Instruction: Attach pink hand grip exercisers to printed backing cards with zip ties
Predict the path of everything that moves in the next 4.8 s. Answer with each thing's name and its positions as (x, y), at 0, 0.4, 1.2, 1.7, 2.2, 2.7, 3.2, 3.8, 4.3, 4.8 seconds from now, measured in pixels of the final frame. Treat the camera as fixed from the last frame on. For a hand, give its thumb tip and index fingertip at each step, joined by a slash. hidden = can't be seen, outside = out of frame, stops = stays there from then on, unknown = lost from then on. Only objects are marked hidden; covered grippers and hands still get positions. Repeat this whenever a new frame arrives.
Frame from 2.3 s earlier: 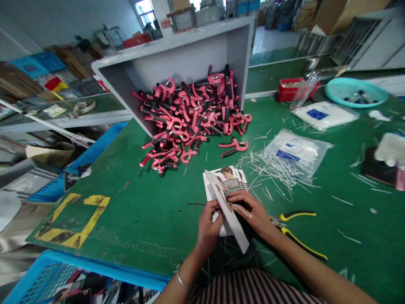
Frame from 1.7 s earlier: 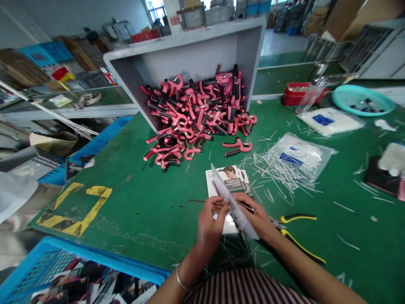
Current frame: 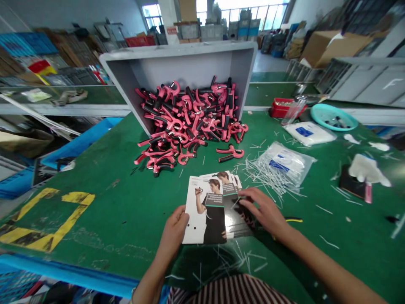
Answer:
printed backing card: (206, 211) (200, 199) (226, 218) (231, 225) (233, 234) (225, 222) (227, 224) (218, 214) (221, 202) (219, 207)
pink hand grip exerciser: (232, 154) (232, 154) (232, 154) (232, 154) (232, 154) (232, 154) (232, 154) (232, 154) (230, 155) (215, 190)
white zip tie: hidden (254, 176) (227, 215) (231, 208) (224, 198) (217, 194) (218, 197) (199, 205) (208, 220) hidden
left hand: (192, 212)/(194, 204) (186, 203)/(184, 196) (210, 201)/(211, 199) (215, 201)/(216, 200) (205, 238)/(212, 237) (208, 208)/(215, 209) (208, 210)/(211, 210) (197, 200)/(194, 197) (206, 220)/(200, 208) (204, 197)/(204, 185)
right hand: (241, 201)/(237, 197) (248, 181)/(247, 183) (220, 204)/(214, 204) (221, 198)/(222, 199) (215, 206)/(217, 206) (213, 198)/(214, 199) (215, 201)/(212, 200) (229, 182)/(225, 182) (231, 157)/(231, 158) (223, 198)/(219, 203)

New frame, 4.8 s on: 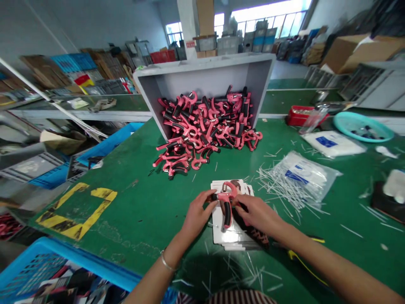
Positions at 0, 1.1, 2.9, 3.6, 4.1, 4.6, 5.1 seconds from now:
printed backing card: (233, 216) (235, 219) (228, 220) (224, 212) stops
pink hand grip exerciser: (228, 198) (232, 209) (227, 217) (226, 208) stops
left hand: (218, 204)/(218, 192) (232, 204)/(235, 204) (202, 215)/(202, 211) (223, 235)/(220, 225) (214, 228)/(218, 227) (216, 227)/(217, 225) (221, 227)/(223, 227)
right hand: (237, 207)/(233, 212) (233, 209)/(233, 214) (233, 243)/(230, 238) (227, 230)/(227, 233) (229, 224)/(229, 226) (231, 226)/(232, 230) (231, 226)/(233, 229)

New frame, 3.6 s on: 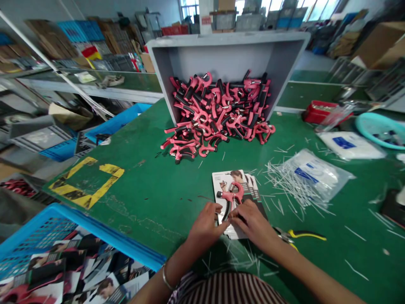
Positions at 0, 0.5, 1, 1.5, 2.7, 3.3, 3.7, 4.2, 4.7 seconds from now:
printed backing card: (233, 201) (233, 201) (233, 201) (233, 201) (233, 201) (237, 200) (230, 202) (239, 207) (239, 207)
pink hand grip exerciser: (233, 197) (232, 196) (233, 196) (234, 197) (234, 197) (237, 196) (232, 198) (244, 209) (245, 214)
yellow and black cutting pliers: (292, 240) (292, 240) (292, 240) (292, 240) (292, 240) (292, 240) (293, 242) (264, 239) (264, 232)
left hand: (226, 222)/(224, 212) (218, 214)/(223, 214) (220, 213)/(221, 212) (225, 214)/(228, 214) (227, 218)/(227, 224) (220, 214)/(220, 210) (222, 204)/(222, 201) (232, 217)/(229, 205) (232, 220)/(231, 208)
right hand: (231, 217)/(231, 220) (234, 212)/(234, 214) (236, 214)/(236, 217) (235, 214)/(237, 217) (230, 218)/(232, 221) (239, 220)/(236, 222) (304, 260)/(298, 235) (278, 257)/(265, 252) (269, 245)/(265, 248)

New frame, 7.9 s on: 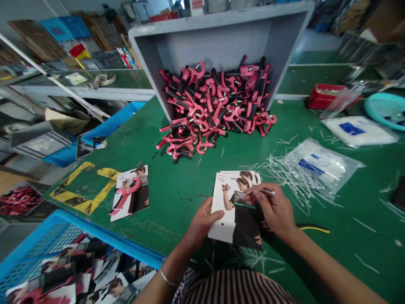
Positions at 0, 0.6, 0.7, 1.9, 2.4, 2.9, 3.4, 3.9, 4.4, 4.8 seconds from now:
printed backing card: (233, 211) (228, 204) (229, 206) (242, 224) (235, 218) (231, 220) (230, 221) (229, 223) (231, 224) (234, 225)
white zip tie: (261, 191) (240, 200) (239, 202) (238, 205) (237, 206) (236, 206) (236, 207) (232, 210) (232, 212) (236, 209)
left hand: (225, 211)/(225, 200) (214, 199)/(219, 195) (222, 206)/(222, 198) (236, 241)/(254, 233) (227, 222)/(232, 222) (223, 222)/(228, 224) (222, 223)/(228, 223) (221, 223)/(228, 222) (224, 225)/(230, 224) (228, 222)/(234, 221)
right hand: (256, 191)/(255, 189) (237, 200)/(235, 200) (234, 202)/(232, 204) (242, 204)/(240, 204) (238, 206)/(236, 208) (235, 206)/(234, 207) (235, 206)/(234, 209) (237, 210)/(231, 211) (239, 210)/(232, 212) (241, 206)/(237, 206)

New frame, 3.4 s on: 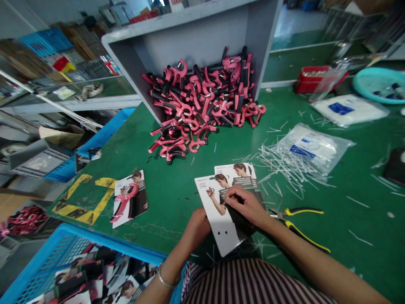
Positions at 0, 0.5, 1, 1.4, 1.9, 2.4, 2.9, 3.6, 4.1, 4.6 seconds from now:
printed backing card: (223, 214) (223, 215) (224, 215) (227, 216) (239, 199) (235, 203) (218, 202) (236, 205) (242, 215) (245, 213)
white zip tie: hidden hidden hidden hidden hidden hidden hidden (285, 136) (243, 193) (237, 190)
left hand: (218, 216)/(224, 216) (217, 217)/(224, 214) (220, 218)/(226, 217) (223, 215)/(228, 213) (229, 203)/(233, 200) (227, 202)/(229, 195) (201, 196)/(205, 191) (214, 196)/(216, 189) (223, 202)/(225, 195) (225, 196)/(228, 190)
right hand: (227, 199)/(227, 201) (229, 202)/(224, 204) (231, 202)/(225, 204) (233, 198)/(230, 198) (242, 195)/(240, 193) (238, 203)/(235, 203) (262, 179)/(259, 178) (283, 137)/(281, 141) (258, 198)/(251, 194) (236, 192)/(234, 193)

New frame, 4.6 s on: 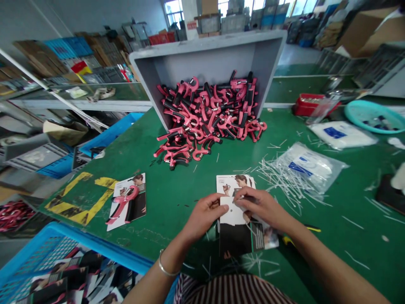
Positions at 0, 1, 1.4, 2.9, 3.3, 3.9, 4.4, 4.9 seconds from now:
printed backing card: (246, 225) (238, 239) (238, 243) (231, 202) stops
pink hand grip exerciser: (202, 150) (202, 150) (202, 150) (205, 161) (240, 188) (230, 193) (233, 193) (230, 200)
white zip tie: (239, 200) (234, 199) (227, 220) hidden hidden hidden hidden hidden
left hand: (228, 206)/(231, 200) (218, 213)/(225, 212) (210, 212)/(216, 212) (203, 154)/(207, 161) (226, 189)/(228, 176) (222, 185)/(229, 184) (230, 184)/(235, 182) (232, 190)/(236, 189)
right hand: (239, 202)/(236, 203) (232, 202)/(231, 204) (225, 227)/(224, 221) (237, 214)/(233, 201) (245, 200)/(238, 202) (242, 210)/(236, 201) (237, 199)/(235, 187) (232, 203)/(231, 205)

